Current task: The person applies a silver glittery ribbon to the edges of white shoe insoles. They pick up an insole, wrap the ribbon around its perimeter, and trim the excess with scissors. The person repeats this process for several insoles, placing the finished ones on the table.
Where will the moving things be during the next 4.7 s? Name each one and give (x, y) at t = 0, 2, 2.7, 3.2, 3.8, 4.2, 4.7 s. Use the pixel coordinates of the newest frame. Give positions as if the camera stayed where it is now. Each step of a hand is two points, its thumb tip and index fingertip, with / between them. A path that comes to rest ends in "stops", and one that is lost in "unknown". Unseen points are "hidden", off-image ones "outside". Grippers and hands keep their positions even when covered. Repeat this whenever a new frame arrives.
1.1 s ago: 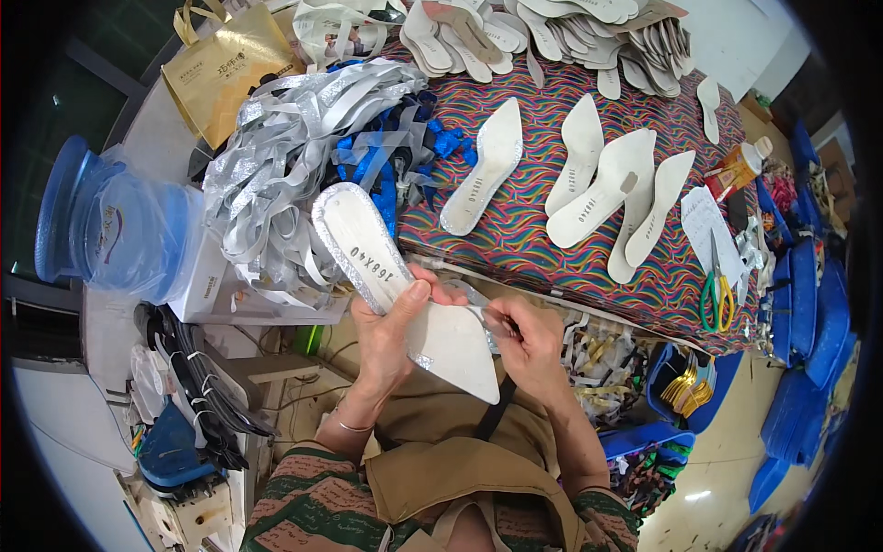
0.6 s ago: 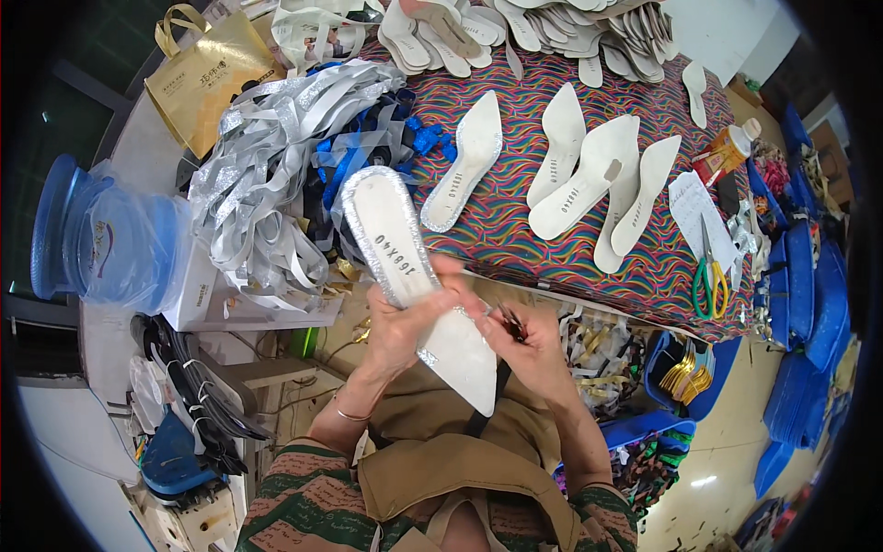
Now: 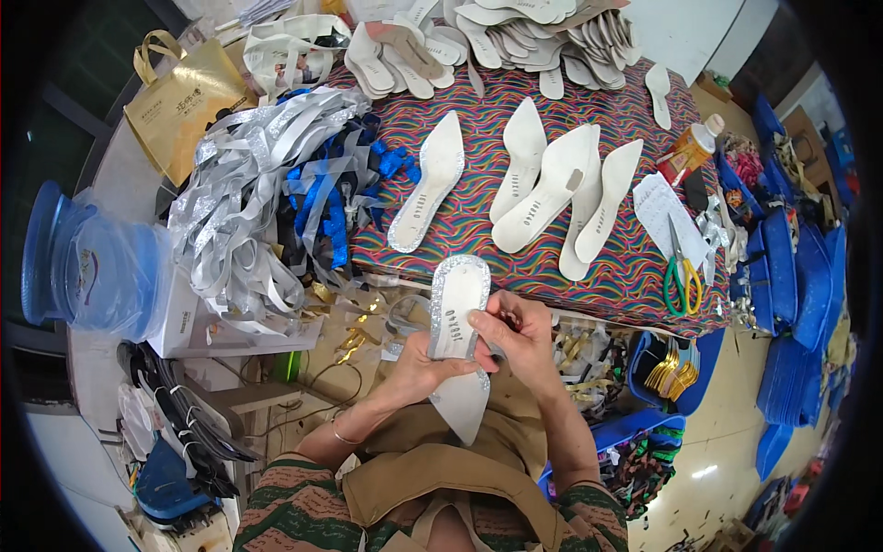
white pointed insole with silver trim: (459, 345) (453, 342) (429, 175) stops
small dark thread snips: (508, 319) (561, 264) (478, 319) (488, 333) (585, 309) (504, 360) (701, 338)
silver glitter ribbon strip: hidden hidden (444, 315) (450, 319) (494, 323) (461, 331) (541, 330)
left hand: (475, 365)/(484, 354) (490, 306)/(505, 298) (413, 228)/(416, 209) (423, 317)/(421, 317) (438, 320)/(440, 320) (454, 317)/(464, 310) (402, 348)/(405, 350)
right hand: (477, 316)/(477, 329) (532, 263)/(527, 285) (472, 322)/(475, 318) (479, 337)/(483, 329) (563, 322)/(557, 320) (501, 342)/(501, 326) (687, 315)/(684, 323)

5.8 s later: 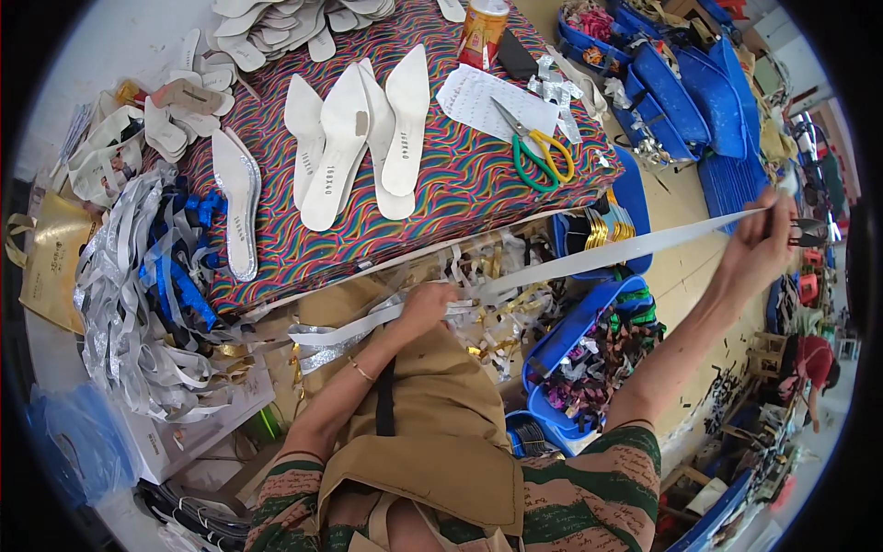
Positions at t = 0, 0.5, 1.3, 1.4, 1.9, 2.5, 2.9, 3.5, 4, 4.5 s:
white pointed insole: (406, 121) (406, 121) (363, 110) (361, 160) (358, 289) (348, 298) (357, 298) (362, 292) (351, 273) (338, 230)
small dark thread snips: (807, 232) (737, 266) (437, 208) (465, 207) (460, 257) (449, 266) (450, 277) (452, 264) (430, 329) (435, 304)
silver glitter ribbon strip: (552, 270) (639, 265) (413, 269) (421, 260) (407, 237) (403, 259) (409, 260) (409, 288) (397, 269) (388, 231)
left hand: (449, 299)/(447, 301) (449, 288)/(445, 284) (356, 150)/(368, 107) (354, 201)/(365, 136) (358, 272)/(367, 256) (353, 273)/(357, 256) (365, 278)/(368, 261) (372, 266)/(382, 255) (352, 236)/(374, 225) (368, 261)/(388, 244)
right hand: (784, 202)/(782, 195) (697, 242)/(699, 230) (425, 211)/(424, 208) (443, 207)/(435, 206) (419, 262)/(414, 243) (415, 276)/(412, 271) (415, 280)/(407, 271) (409, 262)/(408, 252) (406, 326)/(397, 310) (391, 282)/(392, 276)

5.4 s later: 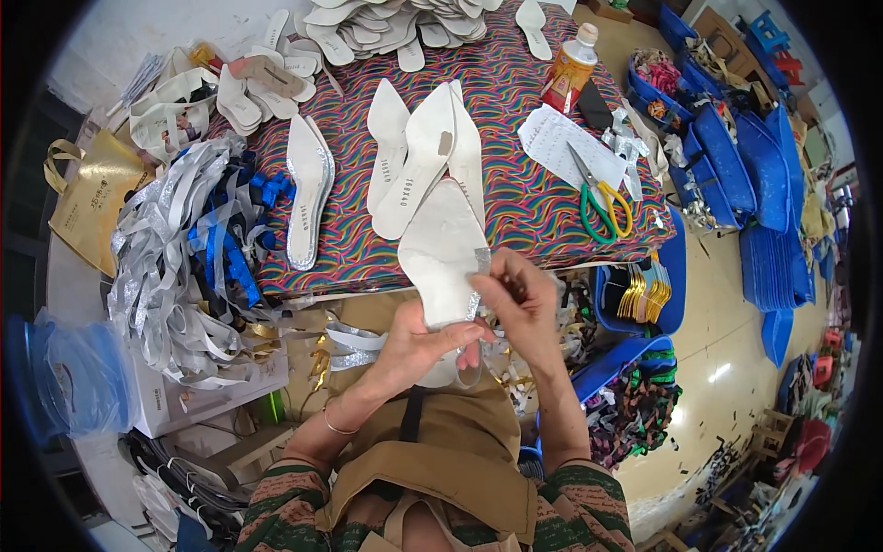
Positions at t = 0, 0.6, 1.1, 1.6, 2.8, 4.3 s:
white pointed insole: (444, 276) (381, 229) (376, 250) (407, 331) (410, 337) (410, 293)
small dark thread snips: (513, 287) (508, 319) (503, 345) (518, 329) (581, 302) hidden
silver glitter ribbon strip: (475, 304) (415, 225) (412, 254) (458, 313) (466, 315) (368, 166)
left hand: (478, 330)/(486, 324) (426, 242)/(432, 227) (451, 275)/(456, 274) (459, 361)/(444, 322) (430, 347)/(434, 345) (441, 293)/(457, 279)
right hand: (478, 281)/(482, 283) (480, 361)/(467, 333) (472, 330)/(472, 317) (485, 333)/(486, 322) (535, 323)/(537, 315) (476, 315)/(471, 291)

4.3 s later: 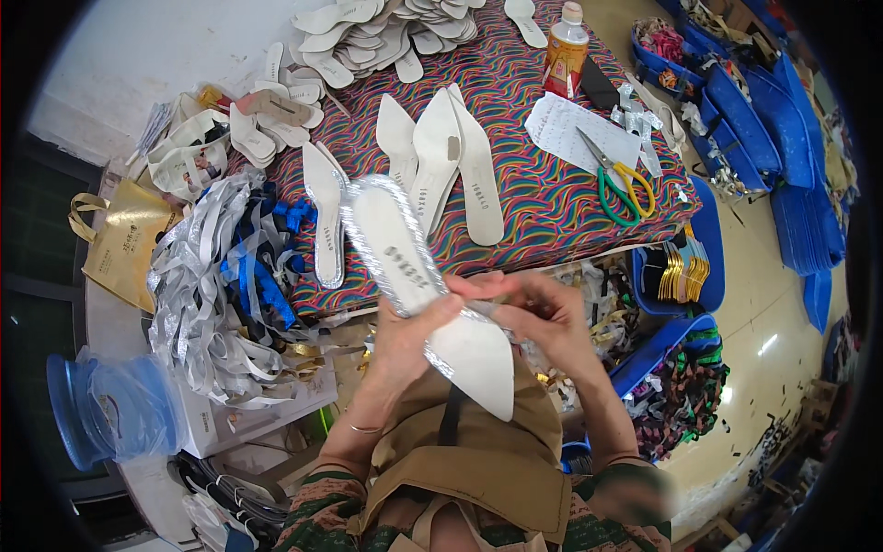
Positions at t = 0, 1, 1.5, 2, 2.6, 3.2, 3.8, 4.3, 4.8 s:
white pointed insole: (428, 301) (413, 270) (418, 281) (407, 290) (429, 289) (477, 331) (461, 316) (466, 312) (458, 324)
small dark thread snips: hidden (491, 281) (498, 260) (502, 344) (527, 317) (533, 254) (511, 275) (524, 210) (520, 241)
silver glitter ribbon strip: (373, 184) (334, 211) (321, 203) (314, 197) (367, 180) (470, 258) (453, 227) (478, 223) (466, 241)
left hand: (457, 298)/(473, 283) (394, 235)/(405, 234) (408, 248)/(418, 245) (433, 277)/(439, 269) (470, 307)/(465, 262) (496, 346)/(503, 348) (470, 318)/(483, 329) (433, 289)/(507, 299) (447, 281)/(496, 296)
right hand: (498, 316)/(492, 293) (501, 286)/(484, 287) (496, 270)/(487, 268) (513, 325)/(505, 315) (495, 322)/(514, 333) (488, 256)/(516, 261) (470, 301)/(475, 297) (500, 211)/(487, 235) (483, 255)/(482, 267)

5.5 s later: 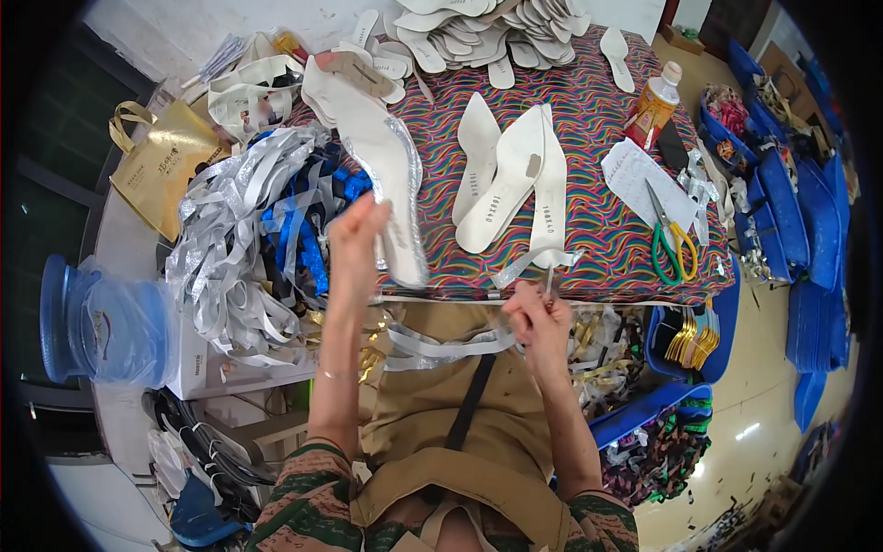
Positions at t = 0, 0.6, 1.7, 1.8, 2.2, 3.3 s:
small dark thread snips: (549, 290) hidden (682, 293) (685, 294) (719, 291) (792, 284)
silver glitter ribbon strip: (411, 207) (387, 223) stops
silver glitter ribbon strip: (441, 351) (441, 351) (481, 335) (482, 336) (457, 334) (508, 355)
short silver ribbon offcut: (535, 262) (551, 278) hidden hidden hidden hidden
left hand: (388, 210)/(396, 200) (391, 277)/(393, 264) (402, 354)/(399, 344) (401, 353)/(398, 344) (398, 359)/(394, 354) (374, 384)/(373, 383)
right hand: (527, 286)/(514, 309) (593, 292)/(598, 277) (635, 304)/(638, 294) (642, 305)/(644, 296) (608, 324)/(608, 309) (771, 278)/(767, 270)

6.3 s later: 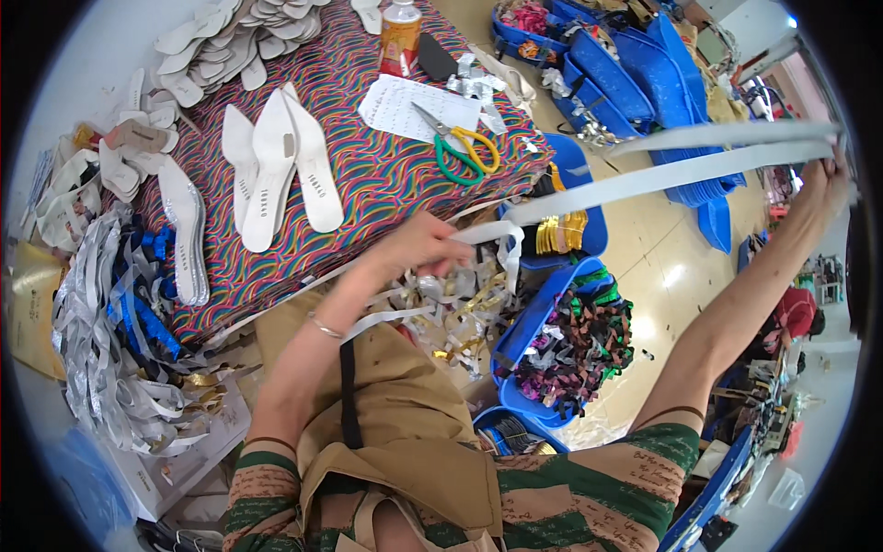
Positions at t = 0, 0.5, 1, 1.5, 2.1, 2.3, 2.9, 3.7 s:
small dark thread snips: hidden hidden (403, 276) (511, 218) (535, 238) (511, 285) (475, 349) hidden
silver glitter ribbon strip: (621, 186) (289, 323) (323, 332) (276, 340) (477, 251) (427, 307) (382, 283) (323, 235)
left hand: (471, 252)/(462, 265) (230, 374)/(258, 343) (278, 372)/(310, 323) (146, 412)/(148, 394) (313, 347)/(342, 351) (382, 248)/(431, 261) (309, 204)/(334, 198) (278, 244)/(303, 247)

